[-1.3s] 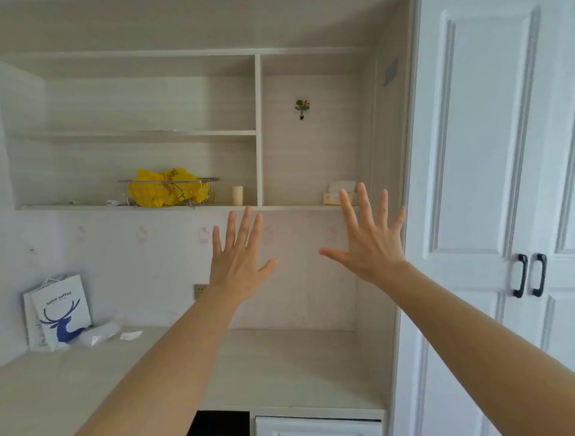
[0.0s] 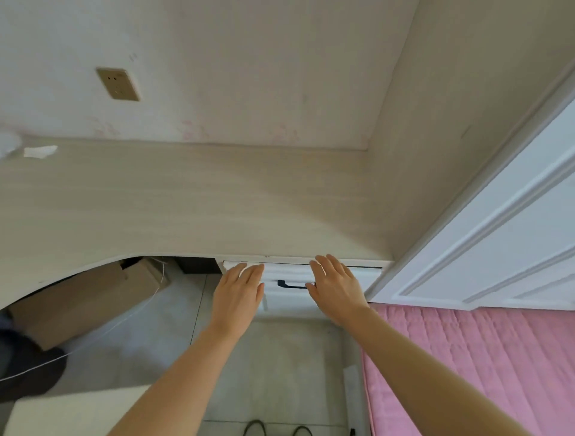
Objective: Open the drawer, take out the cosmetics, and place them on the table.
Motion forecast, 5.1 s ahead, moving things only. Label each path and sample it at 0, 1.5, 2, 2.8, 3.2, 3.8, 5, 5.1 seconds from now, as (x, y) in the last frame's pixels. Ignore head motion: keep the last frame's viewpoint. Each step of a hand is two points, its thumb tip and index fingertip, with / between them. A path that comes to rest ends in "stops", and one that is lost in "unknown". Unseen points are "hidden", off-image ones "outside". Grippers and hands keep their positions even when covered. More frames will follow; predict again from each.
white drawer with black handle: (295, 277) (300, 287) (302, 296) (305, 326) (305, 334) stops
left hand: (257, 291)/(257, 271) (265, 294)/(265, 276) (264, 309)/(264, 293) (257, 389)/(259, 363) (266, 372)/(261, 364) (258, 312)/(256, 288) (269, 316)/(263, 288) (268, 313)/(260, 285)
right hand: (312, 298)/(319, 274) (301, 316)/(291, 296) (320, 320)/(317, 296) (338, 386)/(318, 356) (322, 380)/(317, 358) (314, 311)/(321, 297) (305, 320)/(316, 292) (297, 317)/(310, 290)

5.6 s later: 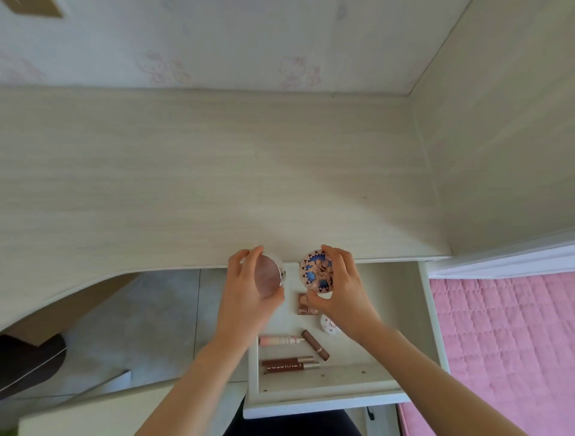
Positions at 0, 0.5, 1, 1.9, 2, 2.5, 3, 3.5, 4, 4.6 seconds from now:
round silver compact with ring: (267, 274) (245, 184) (248, 164) (243, 161) stops
round blue and gold patterned compact: (318, 271) (296, 185) (282, 161) (278, 159) stops
square brown eyeshadow palette: (307, 304) (307, 304) (307, 304) (307, 304) (307, 304) (307, 304) (307, 303) (307, 304) (311, 308) (293, 297)
small white floral jar: (328, 324) (328, 324) (328, 324) (328, 324) (328, 324) (328, 324) (331, 320) (328, 324) (341, 327) (338, 309)
left hand: (280, 290)/(265, 249) (256, 196)/(241, 158) (254, 176)/(245, 142) (254, 194)/(248, 169) (255, 208)/(252, 185) (289, 299)/(293, 284) (306, 304)/(296, 287) (314, 309)/(298, 294) (316, 314)/(310, 301) (302, 291)/(297, 280)
right hand: (309, 291)/(322, 247) (290, 201)/(301, 162) (279, 182)/(284, 150) (286, 190)/(293, 158) (294, 207)/(300, 176) (332, 307)/(331, 283) (336, 321)/(342, 303) (325, 328)/(334, 309) (336, 336)/(338, 315) (319, 318)/(334, 291)

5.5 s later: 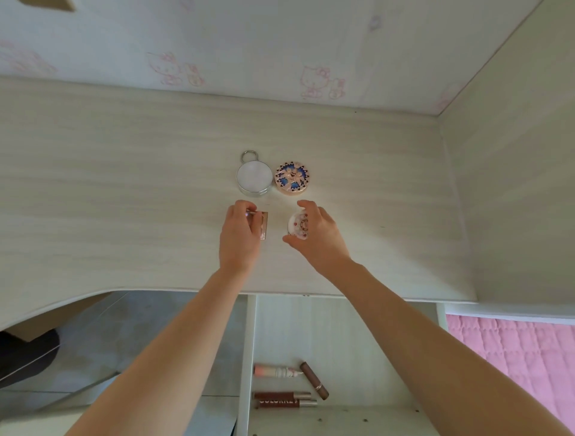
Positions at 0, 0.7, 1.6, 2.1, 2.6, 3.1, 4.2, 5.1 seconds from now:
square brown eyeshadow palette: (256, 224) (256, 221) (255, 210) stops
small white floral jar: (301, 226) (295, 222) (292, 208) stops
pink and cream cosmetic tube: (276, 371) (276, 371) (276, 371) (276, 371) (276, 371) (291, 373) (291, 379) (289, 364)
short brown lipstick: (314, 380) (314, 380) (314, 380) (314, 380) (314, 380) (309, 373) (315, 385) (300, 399)
slim reddish-brown lip gloss tube: (281, 395) (281, 395) (281, 395) (281, 395) (281, 395) (281, 395) (290, 386) (289, 364)
left hand: (254, 212)/(252, 208) (253, 208)/(246, 204) (257, 240)/(258, 219) (279, 340)/(290, 323) (289, 375)/(295, 366) (275, 373)/(286, 363) (287, 383)/(286, 377) (288, 369)/(286, 363)
right hand: (284, 237)/(299, 203) (283, 233)/(291, 204) (291, 227)/(308, 201) (330, 330)/(332, 300) (327, 373)/(324, 349) (309, 381)/(313, 354) (313, 394)/(316, 391) (310, 404)/(306, 403)

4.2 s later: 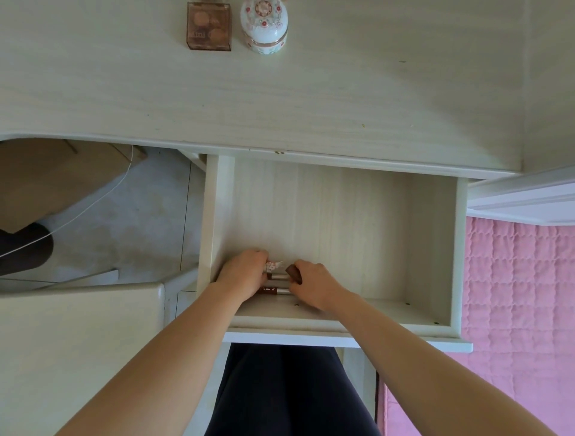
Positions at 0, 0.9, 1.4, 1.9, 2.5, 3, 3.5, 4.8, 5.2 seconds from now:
pink and cream cosmetic tube: (268, 267) (265, 250) (256, 233) (288, 214) (331, 55) (327, 15) (325, 6) (329, 18) (329, 18)
short brown lipstick: (295, 274) (277, 286) (330, 270) (376, 227) (383, 68) (371, 22) (374, 19) (366, 30) (366, 30)
slim reddish-brown lip gloss tube: (270, 277) (269, 254) (264, 243) (304, 213) (341, 69) (334, 34) (343, 32) (344, 24) (344, 24)
slim reddish-brown lip gloss tube: (271, 291) (265, 290) (311, 267) (356, 218) (367, 63) (358, 29) (355, 20) (357, 12) (357, 12)
left hand: (264, 271)/(263, 265) (265, 257)/(264, 252) (267, 241)/(269, 237) (309, 211)/(301, 219) (346, 60)/(343, 55) (340, 22)/(327, 23) (330, 20)/(319, 19) (309, 205)/(313, 168) (305, 313)/(294, 279)
right hand: (292, 282)/(295, 280) (288, 291)/(285, 290) (333, 283)/(319, 271) (361, 231)/(362, 230) (374, 66)/(376, 69) (362, 29)/(367, 31) (361, 25)/(372, 23) (393, 203)/(391, 168) (362, 324)/(364, 286)

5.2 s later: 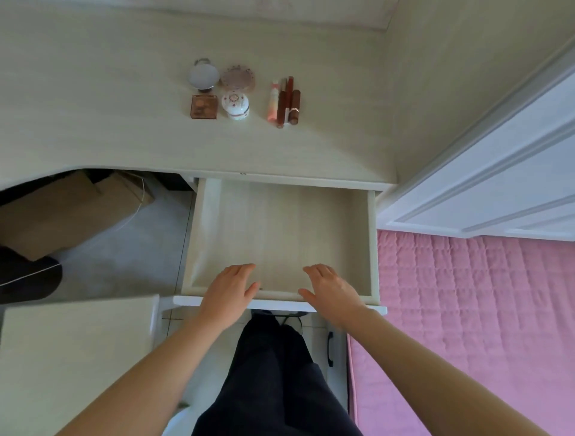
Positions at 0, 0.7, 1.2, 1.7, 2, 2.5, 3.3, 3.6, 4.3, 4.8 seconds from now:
white drawer with black handle: (282, 252) (282, 252) (281, 241) (284, 223) (284, 216) (283, 213) (284, 208) (285, 202) (284, 196) (287, 196)
left hand: (259, 279)/(254, 259) (242, 323)/(247, 297) (242, 293)/(247, 266) (249, 251)/(253, 228) (252, 226)/(253, 211) (228, 214)/(233, 227) (237, 200)/(240, 205) (241, 195)/(245, 196) (243, 188)/(244, 186) (254, 202)/(254, 198)
right hand: (300, 287)/(304, 264) (320, 317)/(308, 296) (319, 287)/(307, 264) (320, 244)/(308, 223) (324, 226)/(316, 215) (340, 226)/(342, 232) (349, 213)/(353, 214) (354, 205)/(348, 203) (362, 201)/(347, 192) (351, 209)/(350, 211)

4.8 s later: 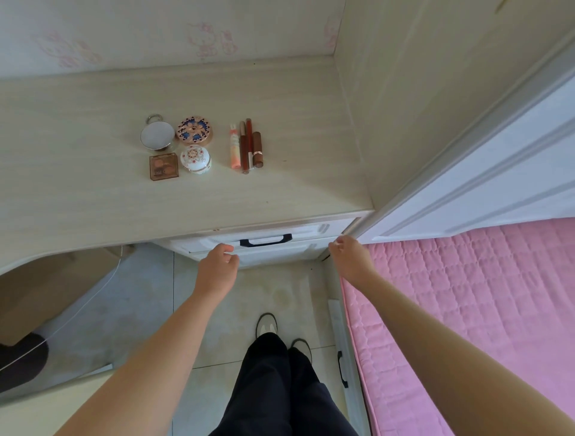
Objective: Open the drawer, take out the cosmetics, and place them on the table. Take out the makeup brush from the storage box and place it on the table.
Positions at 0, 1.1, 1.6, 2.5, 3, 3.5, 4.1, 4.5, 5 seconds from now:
left hand: (233, 256)/(233, 249) (341, 374)/(363, 354) outside outside outside outside outside outside outside
right hand: (333, 244)/(334, 244) (360, 431)/(389, 425) outside outside unknown

